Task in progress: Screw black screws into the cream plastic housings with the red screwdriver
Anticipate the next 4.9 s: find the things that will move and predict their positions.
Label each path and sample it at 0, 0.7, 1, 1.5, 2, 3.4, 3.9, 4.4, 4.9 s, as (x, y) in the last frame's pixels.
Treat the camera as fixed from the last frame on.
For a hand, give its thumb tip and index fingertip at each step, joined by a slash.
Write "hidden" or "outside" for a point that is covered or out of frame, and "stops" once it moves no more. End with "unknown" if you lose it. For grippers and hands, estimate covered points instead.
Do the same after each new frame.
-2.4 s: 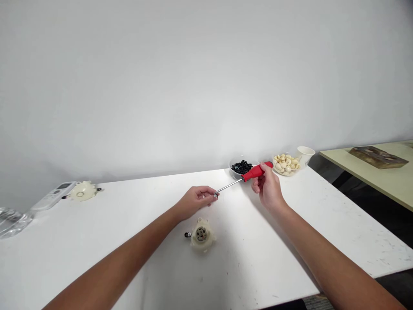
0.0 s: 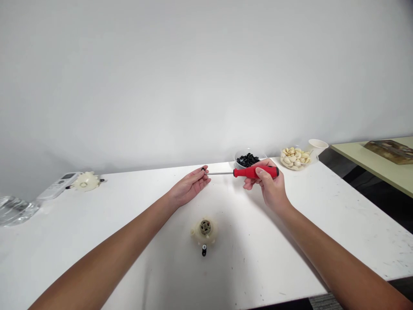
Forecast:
red screwdriver: (247, 173) (248, 173) (245, 175) (251, 171) (254, 170) (252, 169) (260, 181) (258, 180) (260, 177)
small black screw piece: (204, 170) (203, 170) (203, 170) (206, 171) (204, 171) (205, 173) (207, 174) (209, 177) (218, 189)
left hand: (203, 171)/(206, 168) (205, 173)/(208, 170) (206, 173)/(208, 170) (207, 174)/(211, 170) (206, 174)/(209, 171) (208, 177)/(211, 174) (209, 176)/(213, 174) (211, 181)/(214, 177) (221, 194)/(223, 190)
right hand: (256, 168)/(255, 170) (257, 169)/(257, 169) (250, 180)/(252, 172) (259, 168)/(259, 167) (264, 167)/(262, 166) (261, 163)/(258, 163) (265, 170)/(265, 171) (263, 171)/(264, 172) (266, 167)/(266, 169)

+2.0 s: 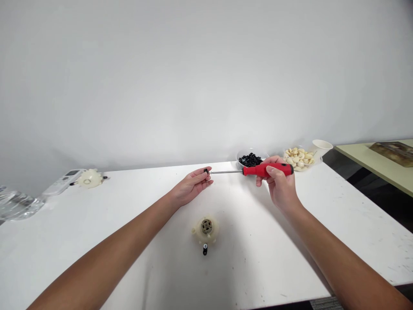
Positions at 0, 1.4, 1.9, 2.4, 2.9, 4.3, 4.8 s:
red screwdriver: (256, 171) (255, 169) (263, 181) (261, 181) (262, 178) (259, 170) (258, 169)
small black screw piece: (206, 171) (207, 173) (209, 173) (211, 176) (220, 188) (212, 179) (212, 177)
left hand: (208, 173)/(211, 170) (210, 176)/(213, 173) (210, 175)/(214, 173) (212, 180)/(216, 177) (223, 194)/(225, 190) (215, 180)/(217, 184) (213, 179)/(217, 181)

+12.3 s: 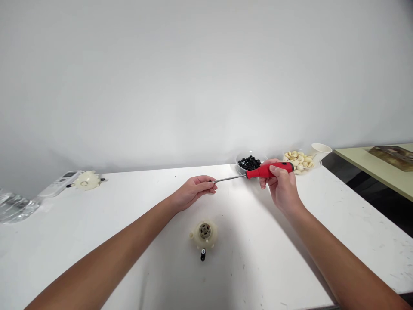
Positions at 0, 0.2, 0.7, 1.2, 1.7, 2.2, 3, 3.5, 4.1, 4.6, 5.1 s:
left hand: (213, 184)/(216, 184) (214, 185)/(216, 185) (217, 190)/(218, 189) stops
right hand: (269, 168)/(263, 167) (269, 169)/(263, 168) (269, 173)/(267, 169) (269, 174)/(270, 165) (271, 175)/(273, 169) (270, 174)/(270, 170) (275, 168)/(275, 178) (275, 166)/(279, 178) (274, 167)/(276, 177) (273, 168)/(275, 178) (270, 171)/(272, 177)

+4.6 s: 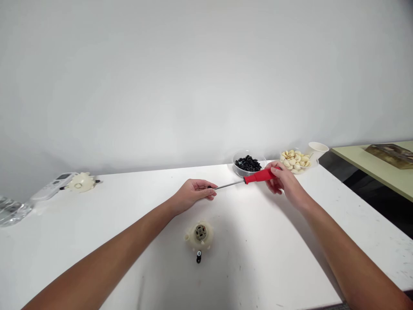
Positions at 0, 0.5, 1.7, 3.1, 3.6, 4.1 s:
small black screw piece: (210, 187) (210, 188) (212, 188) (213, 189) (214, 189) (215, 194)
right hand: (270, 168)/(272, 178) (267, 171)/(269, 177) (267, 169)/(267, 173) (266, 171)/(268, 179) (264, 172)/(270, 182) (262, 171)/(270, 182)

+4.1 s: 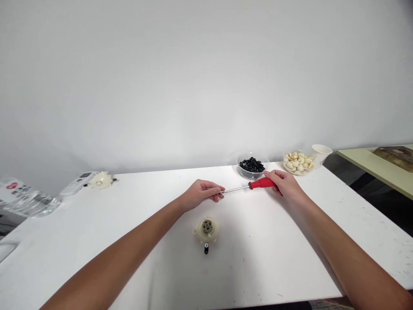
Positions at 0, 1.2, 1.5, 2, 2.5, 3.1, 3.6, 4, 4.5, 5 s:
red screwdriver: (256, 184) (228, 198) (218, 203) (218, 203) (218, 203) (218, 203) (218, 203) (218, 203) (217, 194) (226, 188)
cream plastic housing: (206, 228) (206, 228) (206, 228) (206, 228) (201, 224) (206, 226) (216, 218) (216, 214) (213, 216) (200, 209)
small black screw piece: (220, 192) (181, 249) (182, 250) (183, 240) (202, 203) (203, 211) (203, 218) (203, 214) (198, 211) (191, 200)
left hand: (221, 190)/(224, 191) (181, 248)/(182, 241) (182, 249)/(184, 244) (180, 242)/(184, 235) (201, 203)/(204, 201) (197, 209)/(197, 209) (202, 221)/(205, 219) (201, 219)/(205, 213) (200, 214)/(201, 212) (190, 203)/(195, 201)
right hand: (264, 172)/(271, 182) (234, 195)/(238, 193) (249, 197)/(244, 190) (221, 251)/(220, 233) (220, 222)/(206, 213) (212, 234)/(198, 217) (210, 227)/(208, 208) (211, 221)/(213, 205) (228, 199)/(226, 185) (240, 188)/(239, 183)

